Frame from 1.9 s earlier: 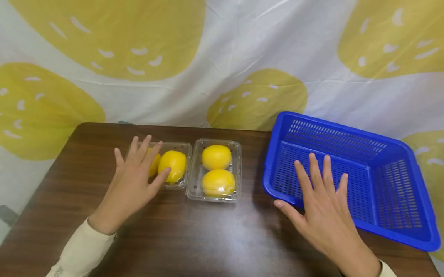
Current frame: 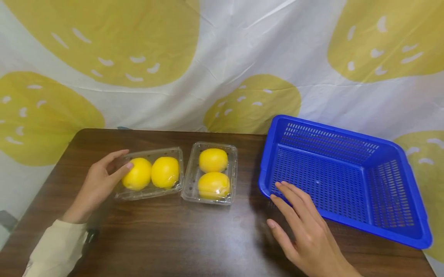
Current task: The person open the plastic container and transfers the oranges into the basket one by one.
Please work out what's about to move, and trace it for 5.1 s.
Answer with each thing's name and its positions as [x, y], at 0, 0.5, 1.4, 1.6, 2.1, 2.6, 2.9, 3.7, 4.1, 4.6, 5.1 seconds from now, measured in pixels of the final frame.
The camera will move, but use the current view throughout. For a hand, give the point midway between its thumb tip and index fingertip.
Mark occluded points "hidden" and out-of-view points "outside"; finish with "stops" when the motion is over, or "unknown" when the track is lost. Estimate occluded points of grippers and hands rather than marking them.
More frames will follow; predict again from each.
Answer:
clear plastic clamshell container: [151, 174] [147, 179] [142, 204] [145, 212] [156, 225] [173, 234] [186, 239] [209, 232] [218, 225] stops
clear plastic container with two oranges: [211, 173] [211, 173] [211, 173] [213, 174] [219, 176] [224, 177] [226, 175] [226, 170] [227, 165] stops
yellow-orange citrus fruit: [137, 174] [133, 180] [129, 202] [131, 208] [142, 220] [159, 227] [172, 231] [194, 225] [202, 220] stops
left hand: [139, 156] [134, 163] [132, 182] [134, 187] [146, 199] [162, 205] [175, 208] [196, 204] [202, 199] [206, 198] [206, 198]
right hand: [271, 204] [262, 214] [248, 227] [246, 228] [244, 230] [243, 233] [241, 234] [243, 233] [248, 228] stops

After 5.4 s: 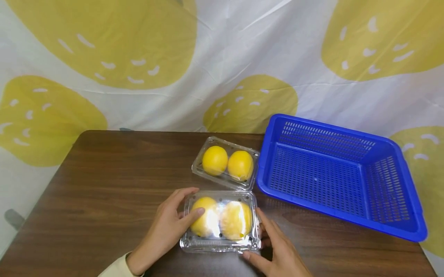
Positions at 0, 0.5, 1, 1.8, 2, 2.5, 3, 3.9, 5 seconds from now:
left hand: [205, 196] [206, 196] [206, 197] [239, 225] [244, 229] [252, 232] stops
right hand: [251, 224] [254, 226] [256, 229] [256, 230] [256, 230] [255, 231] stops

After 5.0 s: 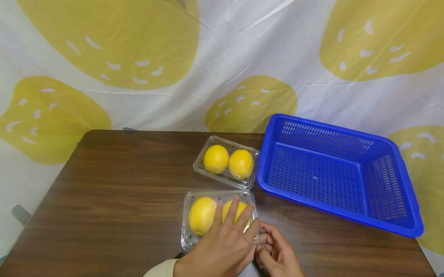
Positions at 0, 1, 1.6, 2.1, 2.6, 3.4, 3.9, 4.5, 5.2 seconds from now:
left hand: [255, 228] [239, 234] [218, 230] [205, 232] [200, 230] stops
right hand: [257, 230] [256, 229] [257, 230] [257, 230] [257, 230] [242, 245] [228, 245] [220, 244] [208, 241]

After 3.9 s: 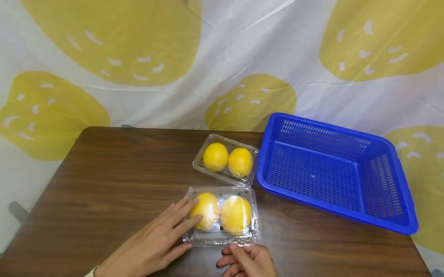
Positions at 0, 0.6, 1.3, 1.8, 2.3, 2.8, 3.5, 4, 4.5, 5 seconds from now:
left hand: [203, 225] [203, 224] [201, 225] [201, 225] [201, 222] [198, 215] [191, 190] [188, 176] [189, 170] [192, 173]
right hand: [227, 242] [219, 241] [208, 238] [207, 240] stops

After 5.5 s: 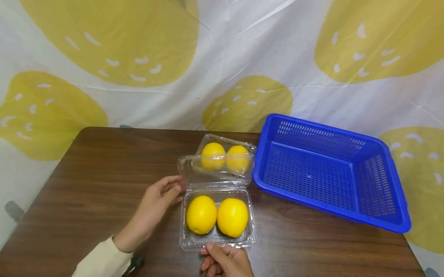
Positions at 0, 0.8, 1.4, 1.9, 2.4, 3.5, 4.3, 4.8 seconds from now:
left hand: [186, 180] [191, 200] [190, 208] [189, 213] [190, 215] [190, 217] stops
right hand: [207, 242] [206, 241] [205, 242] [206, 242] [206, 242] [206, 250] [210, 236] [213, 229]

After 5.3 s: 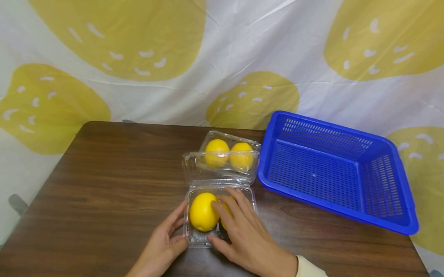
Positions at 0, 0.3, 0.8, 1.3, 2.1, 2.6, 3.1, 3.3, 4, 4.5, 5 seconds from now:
yellow-orange citrus fruit: [204, 212] [204, 212] [204, 212] [203, 212] [203, 211] [212, 201] [219, 201] [224, 198] [239, 187] [251, 182] [265, 178]
right hand: [214, 216] [212, 211] [208, 208] [207, 210] [206, 208] [214, 199] [223, 199] [226, 196] [241, 185] [252, 180] [265, 175]

